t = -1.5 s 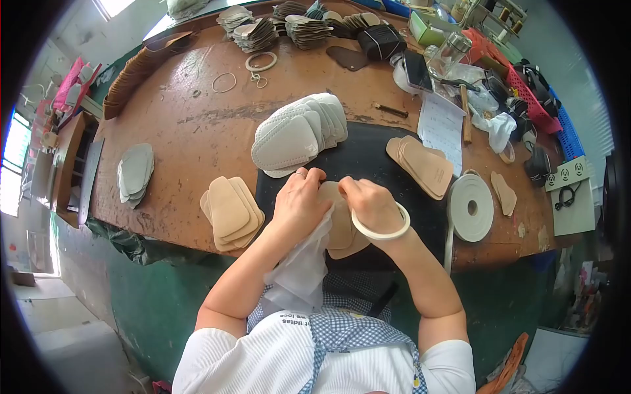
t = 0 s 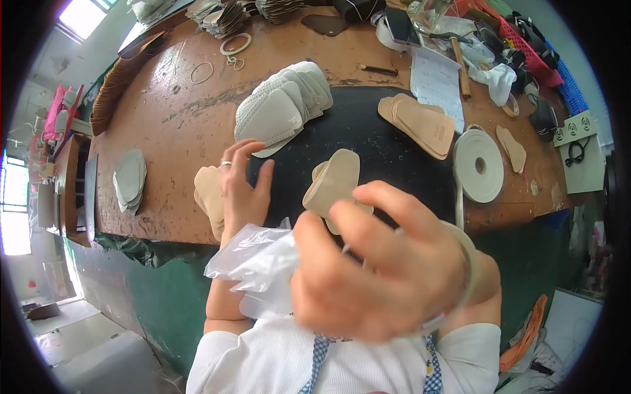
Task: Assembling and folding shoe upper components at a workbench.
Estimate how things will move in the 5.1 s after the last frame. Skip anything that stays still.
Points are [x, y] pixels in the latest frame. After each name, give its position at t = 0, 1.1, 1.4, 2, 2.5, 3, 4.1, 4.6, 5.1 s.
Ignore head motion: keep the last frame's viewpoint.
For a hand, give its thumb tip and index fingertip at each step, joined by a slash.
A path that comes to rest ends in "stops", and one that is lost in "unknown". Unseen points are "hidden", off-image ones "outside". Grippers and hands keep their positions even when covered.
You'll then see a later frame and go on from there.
bunch of clear backing film: [254, 266] [311, 243] [313, 239] [298, 249] [327, 238] [313, 233] [338, 239] [364, 257] [350, 220]
stack of tan insole pieces: [419, 124] [419, 124] [419, 124] [419, 124] [419, 124] [419, 124] [431, 135] [399, 170] [394, 168]
tan insole piece: [333, 182] [347, 177] [347, 185] [272, 183] [219, 200] [219, 200] hidden hidden hidden
tan insole piece: hidden [343, 212] [343, 212] [343, 212] [326, 205] [334, 197] [222, 193] stops
tan insole piece: hidden hidden hidden hidden hidden hidden hidden [368, 167] [347, 163]
left hand: [266, 164]/[259, 146] [340, 175]/[333, 154] [335, 171]/[329, 156] [238, 165]/[227, 159] [331, 182]/[318, 165] [327, 178]/[320, 162] [400, 139]/[405, 113] [308, 171]/[337, 165] [338, 156]/[333, 143]
right hand: [305, 267]/[310, 263] [368, 166]/[366, 158] [356, 178]/[352, 166] [341, 264]/[338, 256] [357, 186]/[348, 169] [351, 204]/[358, 198] [387, 261]/[373, 248] [393, 229]/[379, 210] [356, 173]/[355, 162]

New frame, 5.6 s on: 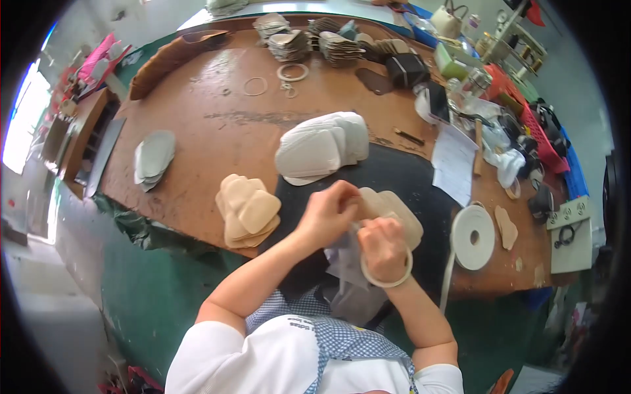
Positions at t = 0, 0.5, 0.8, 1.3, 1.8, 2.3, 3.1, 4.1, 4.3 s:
bunch of clear backing film: [348, 266] [320, 269] [332, 261] [351, 262] [325, 289] [340, 295] [344, 265] [350, 266] [341, 265]
tan insole piece: [363, 214] [292, 196] [300, 201] [300, 201] hidden hidden hidden hidden hidden
tan insole piece: hidden [373, 220] [365, 212] [356, 208] [322, 230] [308, 207] stops
tan insole piece: hidden hidden hidden hidden [377, 228] [377, 228] [356, 214] [357, 209] [350, 210]
left hand: [355, 205]/[354, 193] [341, 197]/[340, 178] [358, 213]/[354, 190] [351, 204]/[353, 202] [302, 193]/[308, 191] [295, 184]/[293, 168] [349, 212]/[350, 209] [356, 214]/[357, 200] [343, 211]/[339, 190]
right hand: [361, 236]/[363, 233] [355, 280]/[345, 262] [371, 240]/[373, 222] [360, 228]/[361, 216] [349, 300]/[352, 300] [370, 306]/[373, 297] [358, 224]/[359, 208] [364, 218]/[365, 202] [357, 231]/[355, 216]

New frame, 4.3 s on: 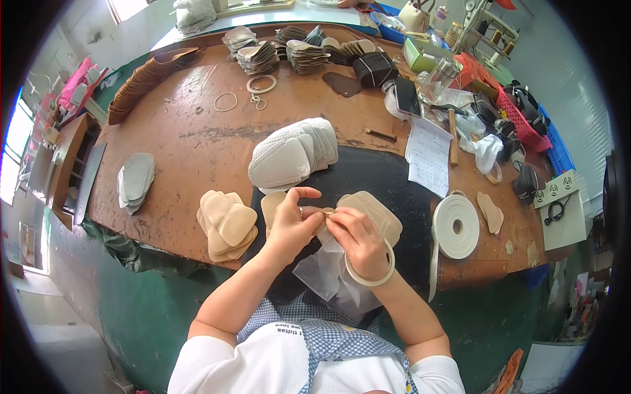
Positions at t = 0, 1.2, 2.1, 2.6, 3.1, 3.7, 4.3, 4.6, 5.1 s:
bunch of clear backing film: [323, 268] [322, 296] [346, 274] [332, 271] [321, 292] [344, 266] [341, 271] [325, 297] [342, 270]
tan insole piece: [326, 214] [293, 234] [272, 214] [272, 214] hidden hidden hidden hidden hidden
tan insole piece: hidden [359, 228] [348, 216] [342, 213] [276, 209] [279, 211] [279, 211] hidden hidden
tan insole piece: hidden hidden hidden hidden [374, 222] [360, 211] [358, 210] [275, 209] [278, 210]
left hand: [321, 215]/[315, 195] [267, 204]/[268, 190] [341, 206]/[339, 203] [334, 206]/[339, 207] [251, 180]/[257, 181] [349, 211]/[342, 196] [349, 198]/[347, 195] [260, 167]/[262, 164] [279, 231]/[257, 209]
right hand: [335, 233]/[332, 218] [342, 317]/[348, 312] [369, 218]/[369, 214] [348, 231]/[346, 221] [358, 308]/[362, 306] [370, 200]/[370, 196] [364, 221]/[367, 224] [358, 297]/[370, 293] [385, 221]/[381, 205]

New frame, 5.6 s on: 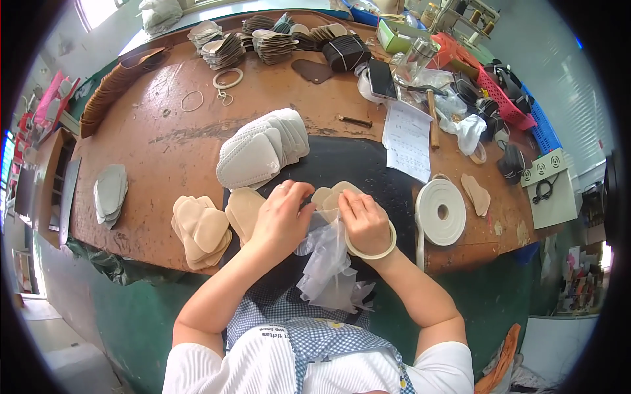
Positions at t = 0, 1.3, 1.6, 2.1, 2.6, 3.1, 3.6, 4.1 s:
bunch of clear backing film: [325, 264] [302, 284] [310, 298] [317, 282] [310, 274] [304, 275] [301, 276] [317, 290]
tan insole piece: [326, 213] [308, 238] [272, 229] [255, 220] [255, 220] [255, 220] [255, 220] hidden
tan insole piece: hidden hidden [349, 221] [349, 221] [332, 210] [332, 216] [326, 215] [260, 222]
left hand: [312, 209]/[305, 191] [305, 223]/[304, 218] [247, 203]/[249, 201] [313, 256]/[323, 232] [324, 206]/[322, 193] [329, 211]/[321, 203] [303, 191]/[307, 186] [240, 198]/[238, 190]
right hand: [348, 214]/[345, 198] [321, 261]/[322, 263] [356, 302]/[363, 303] [350, 249]/[346, 234] [333, 214]/[332, 203] [338, 219]/[337, 211] [343, 239]/[344, 241] [377, 294]/[378, 279]

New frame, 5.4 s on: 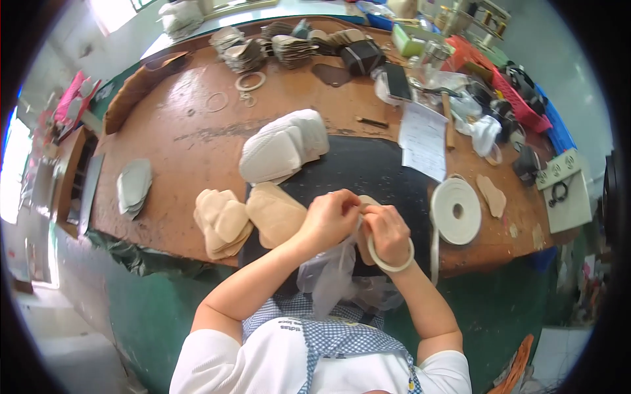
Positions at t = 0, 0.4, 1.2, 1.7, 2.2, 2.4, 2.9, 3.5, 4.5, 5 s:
bunch of clear backing film: [328, 274] [322, 298] [335, 270] [334, 271] [312, 293] [332, 294] [336, 269] [336, 270] [327, 277] [340, 282]
tan insole piece: [364, 212] [298, 231] [274, 214] [274, 214] hidden hidden hidden hidden hidden hidden
tan insole piece: hidden [376, 228] [365, 213] [361, 211] [298, 228] [273, 212] [273, 213] [273, 213] [273, 213] hidden
tan insole piece: hidden hidden hidden hidden [378, 226] [378, 226] [372, 220] [371, 213] [352, 231] [273, 209]
left hand: [356, 207]/[353, 202] [270, 201]/[270, 200] [355, 214]/[350, 198] [352, 210]/[351, 198] [274, 198]/[276, 198] [247, 190]/[244, 180] [356, 206]/[352, 195] [357, 206]/[353, 198] [344, 212]/[343, 213] [244, 187]/[245, 183]
right hand: [366, 221]/[368, 219] [353, 293]/[361, 291] [370, 204]/[369, 200] [370, 221]/[370, 216] [353, 287]/[361, 290] [376, 303]/[386, 298] [382, 203]/[379, 197] [374, 211]/[374, 203] [353, 234]/[354, 227] [389, 296]/[393, 290]

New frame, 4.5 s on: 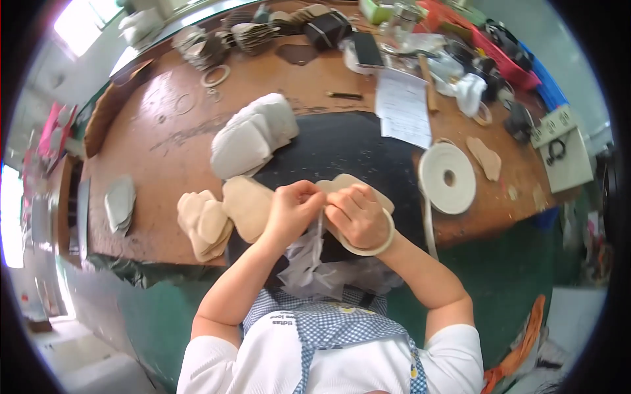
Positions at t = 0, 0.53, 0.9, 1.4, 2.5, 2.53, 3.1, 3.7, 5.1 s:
bunch of clear backing film: [311, 266] [326, 268] [307, 262] [316, 251] [298, 272] [298, 272] [297, 273] [299, 276] [311, 290]
tan insole piece: [329, 214] [244, 202] [228, 202] stops
tan insole piece: hidden [359, 202] [363, 198] [347, 197] [303, 222] [303, 222] [309, 226] [312, 227] [291, 236]
left hand: [321, 194]/[321, 195] [216, 187]/[217, 182] [343, 188]/[331, 168] [331, 177]/[328, 172] [298, 210]/[304, 211] [298, 210]/[304, 211] [304, 211]/[306, 217] [305, 215]/[307, 218] [260, 211]/[263, 209]
right hand: [331, 216]/[330, 209] [380, 276]/[383, 270] [377, 229]/[354, 207] [345, 176]/[339, 171] [313, 228]/[303, 213] [313, 228]/[303, 213] [318, 234]/[312, 223] [320, 234]/[315, 223] [346, 274]/[350, 272]

